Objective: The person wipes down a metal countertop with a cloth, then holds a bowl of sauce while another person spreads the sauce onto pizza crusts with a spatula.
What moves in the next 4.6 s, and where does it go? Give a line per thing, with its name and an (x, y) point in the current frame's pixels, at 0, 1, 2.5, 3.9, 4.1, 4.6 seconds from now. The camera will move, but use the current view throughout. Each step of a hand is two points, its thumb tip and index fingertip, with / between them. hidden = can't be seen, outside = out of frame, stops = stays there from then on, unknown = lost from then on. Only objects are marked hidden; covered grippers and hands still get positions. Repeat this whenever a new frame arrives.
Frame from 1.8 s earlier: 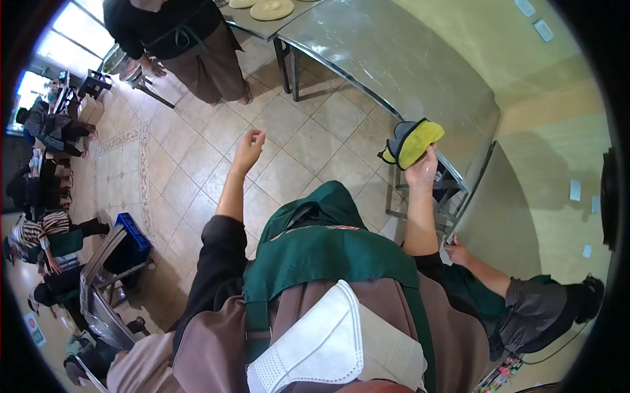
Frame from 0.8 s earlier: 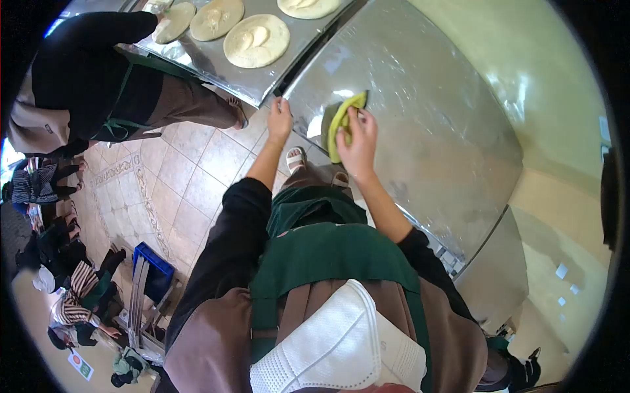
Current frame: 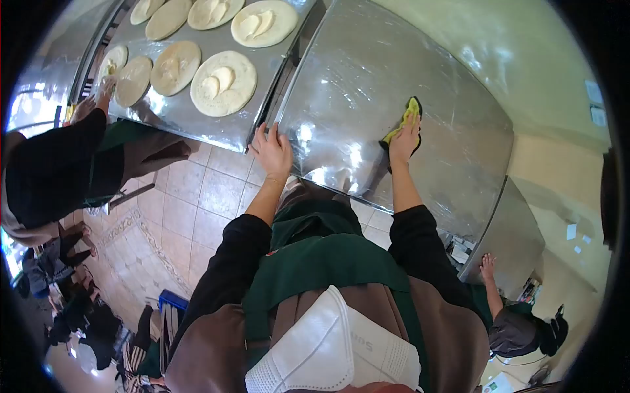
yellow and gray cloth: (405, 126) (389, 35) (444, 102) (474, 235) (467, 235) (398, 161)
left hand: (281, 136)/(276, 124) (301, 130)/(280, 124) (302, 129)/(280, 127) (310, 131)/(286, 129) stops
right hand: (402, 126)/(412, 112) (379, 25)/(383, 15) (433, 98)/(437, 86) (484, 228)/(485, 235) (473, 225)/(477, 232) (388, 173)/(392, 156)

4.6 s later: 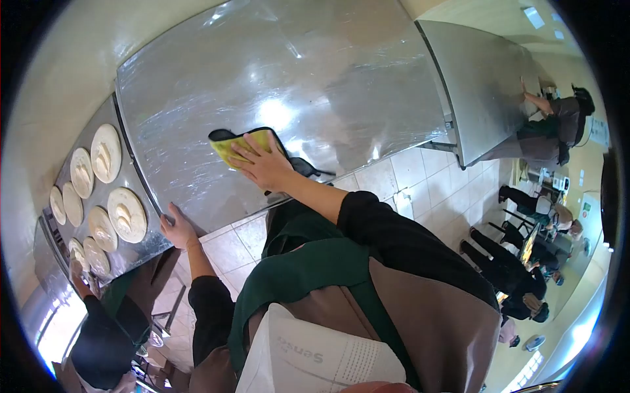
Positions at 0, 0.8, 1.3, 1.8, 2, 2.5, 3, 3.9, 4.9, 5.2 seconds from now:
yellow and gray cloth: (248, 147) (417, 39) (421, 40) outside outside outside outside (171, 25) (120, 16) (177, 46)
large metal countertop sheet: (281, 103) (281, 103) (280, 96) (283, 90) (284, 90) (286, 97) (286, 94) (248, 100) (246, 106) (233, 114)
left hand: (172, 204)/(164, 215) (177, 241)/(187, 254) (237, 225)/(240, 195) (234, 215)/(239, 186) (236, 210)/(242, 182) (240, 210)/(243, 194) (238, 212)/(243, 197) (235, 210)/(240, 192) (247, 196)/(263, 197) (228, 221)/(232, 220)
right hand: (249, 168)/(236, 151) (412, 42)/(420, 37) (425, 41)/(432, 36) outside (236, 2)/outside outside outside (170, 6)/(166, 5) outside (175, 18)/(165, 24)

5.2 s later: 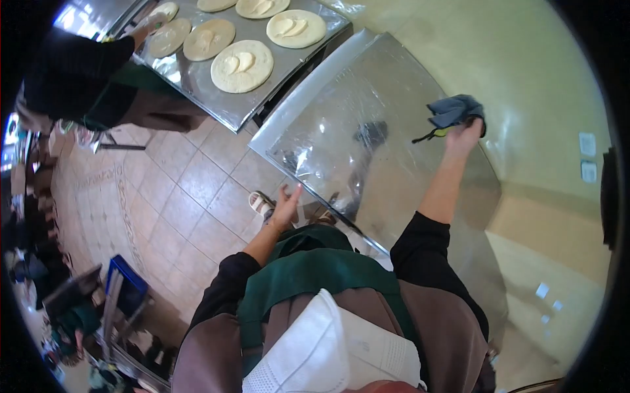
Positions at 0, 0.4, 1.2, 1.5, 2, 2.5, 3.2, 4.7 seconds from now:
yellow and gray cloth: (455, 114) (408, 132) (381, 43) (356, 44) (322, 61) (315, 66) (314, 67) (246, 111)
large metal countertop sheet: (394, 157) (389, 148) (358, 98) stops
left hand: (301, 186)/(287, 186) (276, 160)/(273, 133) (262, 146)/(250, 144) (250, 142)/(248, 139) (209, 177)/(206, 167) (193, 200)/(197, 193) (209, 150)/(208, 144) (200, 118)/(214, 117)
right hand: (476, 113)/(470, 104) (395, 125)/(402, 125) (366, 40)/(370, 42) (341, 43)/(346, 42) (306, 63)/(309, 62) (294, 55)/(303, 63) (299, 54)/(302, 64) (233, 82)/(227, 92)

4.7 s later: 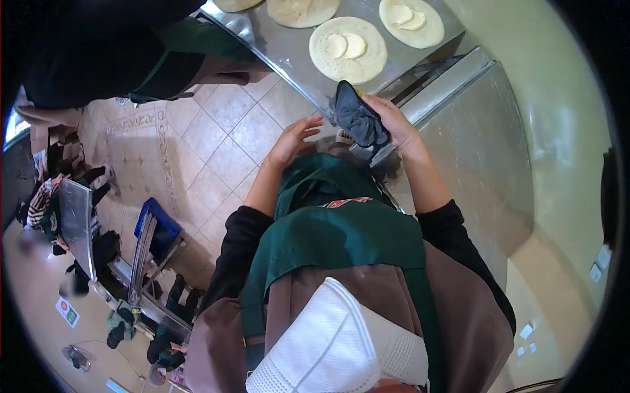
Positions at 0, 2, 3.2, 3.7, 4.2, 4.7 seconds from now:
yellow and gray cloth: (358, 118) (370, 163) (358, 81) (358, 81) hidden hidden
left hand: (309, 120)/(321, 117) (223, 175)/(222, 174) (204, 175)/(207, 172) (182, 197)/(186, 192) (158, 245)/(162, 239) (109, 178)/(113, 176)
right hand: (364, 96)/(352, 103) (358, 152)/(367, 147) (352, 101)/(355, 97) (234, 120)/(238, 112) (175, 113)/(178, 103) (140, 96)/(144, 93)

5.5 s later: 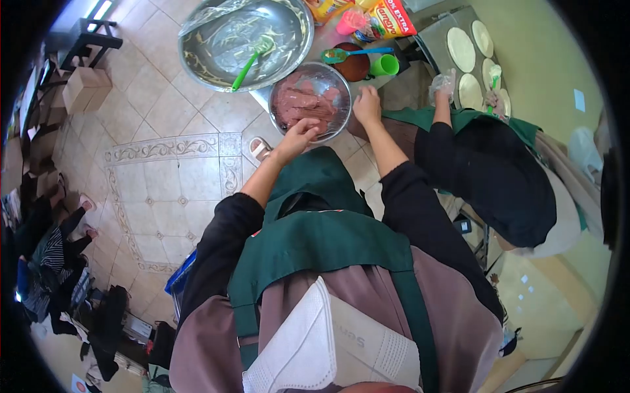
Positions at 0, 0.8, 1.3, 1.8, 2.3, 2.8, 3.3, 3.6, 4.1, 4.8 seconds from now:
dark bowl of red sauce: (349, 62) (349, 62) (348, 63) (347, 58) (357, 65) (375, 85) (403, 83) (425, 94) (445, 100) (473, 74)
blue-handled spatula: (356, 53) (352, 56) (353, 48) (355, 44) (365, 42) (409, 71) (435, 110) (425, 116) (448, 130) (474, 102)
left hand: (317, 129)/(320, 123) (366, 83)/(350, 88) (359, 73)/(345, 71) (357, 69)/(344, 62) (363, 80)/(355, 72) (374, 99)/(366, 82) (396, 97)/(386, 76) (420, 105)/(413, 83) (444, 107)/(438, 90) (474, 74)/(468, 62)
right hand: (358, 96)/(360, 87) (374, 54)/(370, 49) (378, 51)/(376, 47) (382, 48)/(380, 44) (393, 55)/(393, 50) (429, 94)/(426, 90) (446, 141)/(447, 135) (437, 142)/(436, 134) (458, 147)/(453, 143) (482, 114)/(477, 111)

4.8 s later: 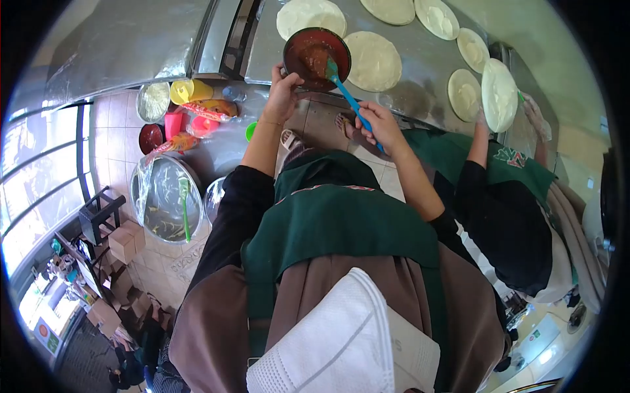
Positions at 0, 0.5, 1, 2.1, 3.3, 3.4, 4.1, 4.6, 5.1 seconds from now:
dark bowl of red sauce: (317, 60) (292, 38) (273, 31) (245, 67) (238, 71) (237, 72) (241, 72) (243, 71) (246, 80)
blue-handled spatula: (348, 96) (323, 62) (334, 40) (320, 34) (319, 23) (333, 10) outside outside outside
left hand: (301, 77)/(291, 62) (278, 54)/(268, 44) (265, 46)/(258, 41) (234, 88)/(228, 72) (228, 95)/(220, 79) (228, 96)/(221, 80) (231, 95)/(225, 80) (232, 94)/(226, 77) (235, 104)/(227, 88)
right hand: (361, 110)/(353, 110) (337, 72)/(331, 74) (349, 55)/(340, 55) (334, 52)/(333, 43) (344, 31)/(337, 27) (354, 22)/(349, 18) outside outside outside

